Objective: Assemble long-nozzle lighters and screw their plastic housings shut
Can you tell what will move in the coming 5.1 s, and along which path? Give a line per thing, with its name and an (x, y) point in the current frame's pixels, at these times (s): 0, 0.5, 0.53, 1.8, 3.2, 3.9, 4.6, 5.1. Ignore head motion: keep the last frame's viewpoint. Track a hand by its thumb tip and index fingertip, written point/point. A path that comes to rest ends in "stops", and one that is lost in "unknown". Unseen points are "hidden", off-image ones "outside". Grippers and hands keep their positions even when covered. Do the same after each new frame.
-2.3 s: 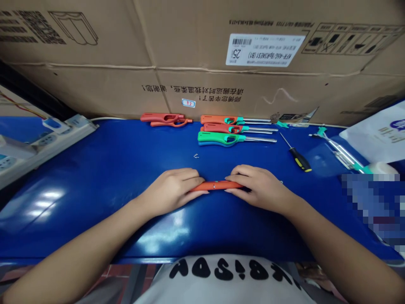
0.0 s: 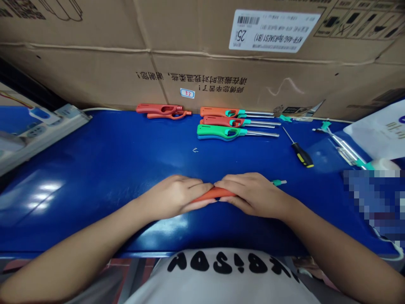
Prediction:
orange long-nozzle lighter: (220, 193) (223, 181) (223, 181) (222, 171) (228, 171) (233, 175) (233, 178) (227, 180)
black and yellow screwdriver: (300, 152) (300, 152) (300, 152) (300, 152) (300, 152) (296, 146) (241, 156) (230, 163)
left hand: (211, 203)/(211, 192) (207, 192)/(209, 181) (207, 192)/(210, 181) (204, 182)/(207, 176) (208, 182)/(211, 166) (204, 180)/(209, 169) (206, 186)/(212, 174) (206, 188)/(213, 176)
right hand: (223, 199)/(216, 189) (234, 182)/(227, 179) (232, 183)/(226, 178) (237, 175)/(231, 162) (247, 169)/(243, 169) (288, 147)/(299, 139) (238, 156)/(234, 155) (229, 165)/(225, 162)

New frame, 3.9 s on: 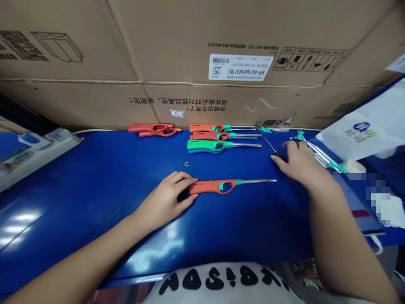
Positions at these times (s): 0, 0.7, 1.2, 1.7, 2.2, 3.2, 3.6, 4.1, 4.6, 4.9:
black and yellow screwdriver: (278, 155) (227, 167) (219, 174) (233, 170) (226, 182) (245, 157) (239, 162) (234, 165) (231, 170) (228, 176)
small metal screw: hidden hidden (184, 165) (192, 166) (192, 182) (203, 196) (203, 196) (203, 199) (205, 200) (206, 206)
left hand: (195, 193)/(200, 182) (198, 198)/(203, 187) (198, 201)/(204, 188) (202, 198)/(202, 182) (195, 185)/(195, 174) (205, 198)/(205, 198) (206, 202)/(205, 202) (207, 203)/(206, 203) (207, 204)/(207, 204) (210, 211)/(209, 211)
right hand: (271, 156)/(279, 148) (226, 167)/(222, 167) (219, 176)/(215, 174) (234, 170)/(230, 169) (227, 179)/(225, 179) (247, 145)/(244, 148) (239, 159)/(252, 134) (233, 163)/(245, 138) (232, 172)/(242, 143) (230, 182)/(233, 151)

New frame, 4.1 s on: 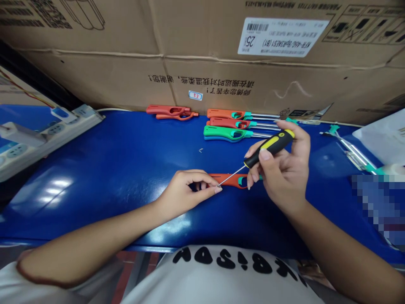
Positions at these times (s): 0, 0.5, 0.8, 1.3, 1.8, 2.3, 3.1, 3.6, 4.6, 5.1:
orange long-nozzle lighter: (237, 181) (237, 181) (237, 181) (235, 181) (232, 187) (230, 186) (232, 187) (231, 187) (236, 187) (228, 187)
black and yellow screwdriver: (261, 153) (258, 158) (255, 164) (261, 160) (247, 171) (244, 174) (240, 173) (240, 175) (242, 174) (241, 184)
left hand: (222, 190)/(220, 190) (222, 191)/(221, 192) (224, 198)/(223, 198) (213, 191)/(222, 171) (222, 198)/(229, 184) stops
right hand: (260, 151)/(277, 123) (257, 160)/(275, 128) (255, 171)/(265, 136) (252, 166)/(285, 133) (237, 180)/(266, 155) (234, 183)/(259, 157) (234, 187)/(249, 157) (235, 184)/(240, 158) (253, 180)/(249, 150) (242, 188)/(241, 166)

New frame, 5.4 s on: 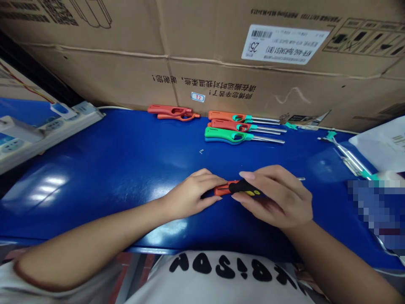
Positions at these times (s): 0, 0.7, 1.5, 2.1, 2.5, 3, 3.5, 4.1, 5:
orange long-nozzle lighter: (227, 189) (226, 189) (235, 189) (229, 190) (233, 189) (222, 190) (230, 189) (225, 190) (230, 190)
black and yellow screwdriver: (242, 188) (241, 185) (243, 175) (239, 184) (240, 175) (243, 181) (238, 176) (244, 182) (236, 180)
right hand: (238, 191)/(236, 170) (239, 188)/(234, 166) (250, 183)/(246, 154) (235, 191)/(230, 165) (244, 184)/(237, 156) (234, 188)/(230, 163) (242, 188)/(228, 163) (236, 187)/(234, 167) (239, 188)/(227, 166)

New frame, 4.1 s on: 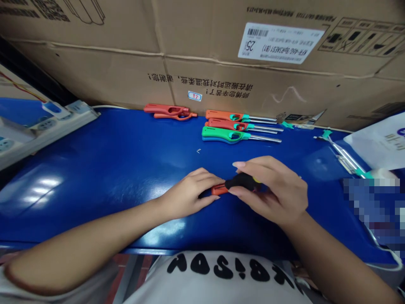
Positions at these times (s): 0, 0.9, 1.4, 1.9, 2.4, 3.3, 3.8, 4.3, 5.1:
orange long-nozzle lighter: (222, 189) (227, 189) (219, 189) (217, 190) (221, 189) (231, 182) stops
black and yellow screwdriver: (240, 182) (233, 179) (235, 187) (233, 187) (244, 187) (263, 145) (267, 147) (267, 144) (258, 129)
green long-nozzle lighter: (230, 134) (230, 134) (230, 134) (230, 134) (230, 134) (228, 134) (231, 141) (231, 149) (231, 149)
red long-nozzle lighter: (233, 125) (233, 125) (233, 125) (233, 125) (233, 125) (233, 125) (233, 125) (233, 125) (228, 106)
left hand: (219, 198)/(227, 188) (220, 198)/(225, 188) (220, 195)/(226, 185) (220, 196)/(226, 188) (220, 197)/(227, 186) (207, 138)/(207, 126) (209, 147)/(208, 136) (205, 138)/(204, 130) (205, 136)/(205, 128)
right hand: (232, 187)/(230, 166) (235, 188)/(223, 165) (225, 194)/(221, 173) (221, 197)/(222, 178) (234, 195)/(242, 176) (255, 139)/(251, 138) (257, 144)/(255, 143) (258, 140)/(256, 134) (250, 127)/(247, 126)

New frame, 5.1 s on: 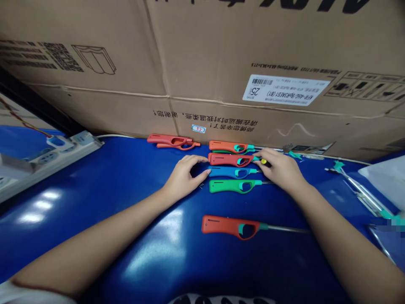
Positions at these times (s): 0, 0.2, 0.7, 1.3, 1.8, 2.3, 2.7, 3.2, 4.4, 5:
orange long-nozzle lighter: (239, 227) (239, 227) (243, 228) (233, 173) (244, 166) (239, 166) stops
black and yellow screwdriver: (265, 161) (267, 162) (306, 198) (315, 221) (296, 212) (302, 215) (301, 221) (267, 200) (274, 198) (268, 207)
red long-nozzle lighter: (237, 160) (237, 160) (262, 186) (271, 193) (257, 201) (260, 204) (260, 216) (256, 229) (255, 240) (254, 239)
small metal screw: hidden hidden (201, 186) (201, 186) (201, 186) (201, 186) (201, 186) (201, 186) (225, 202) (221, 215)
left hand: (209, 170)/(209, 162) (210, 172)/(207, 166) (222, 236)/(222, 227) (227, 181)/(226, 174) (229, 187)/(227, 177) (223, 185)/(225, 178) (227, 211)/(228, 195) (232, 234)/(237, 218) (225, 233)/(228, 226) (226, 230)/(225, 225)
right hand: (256, 159)/(253, 157) (257, 161)/(254, 158) (289, 191)/(282, 185) (293, 214)/(284, 210) (280, 209)/(273, 202) (283, 211)/(274, 202) (279, 217)/(268, 205) (246, 199)/(241, 192) (295, 183)/(279, 189) (286, 190)/(272, 196)

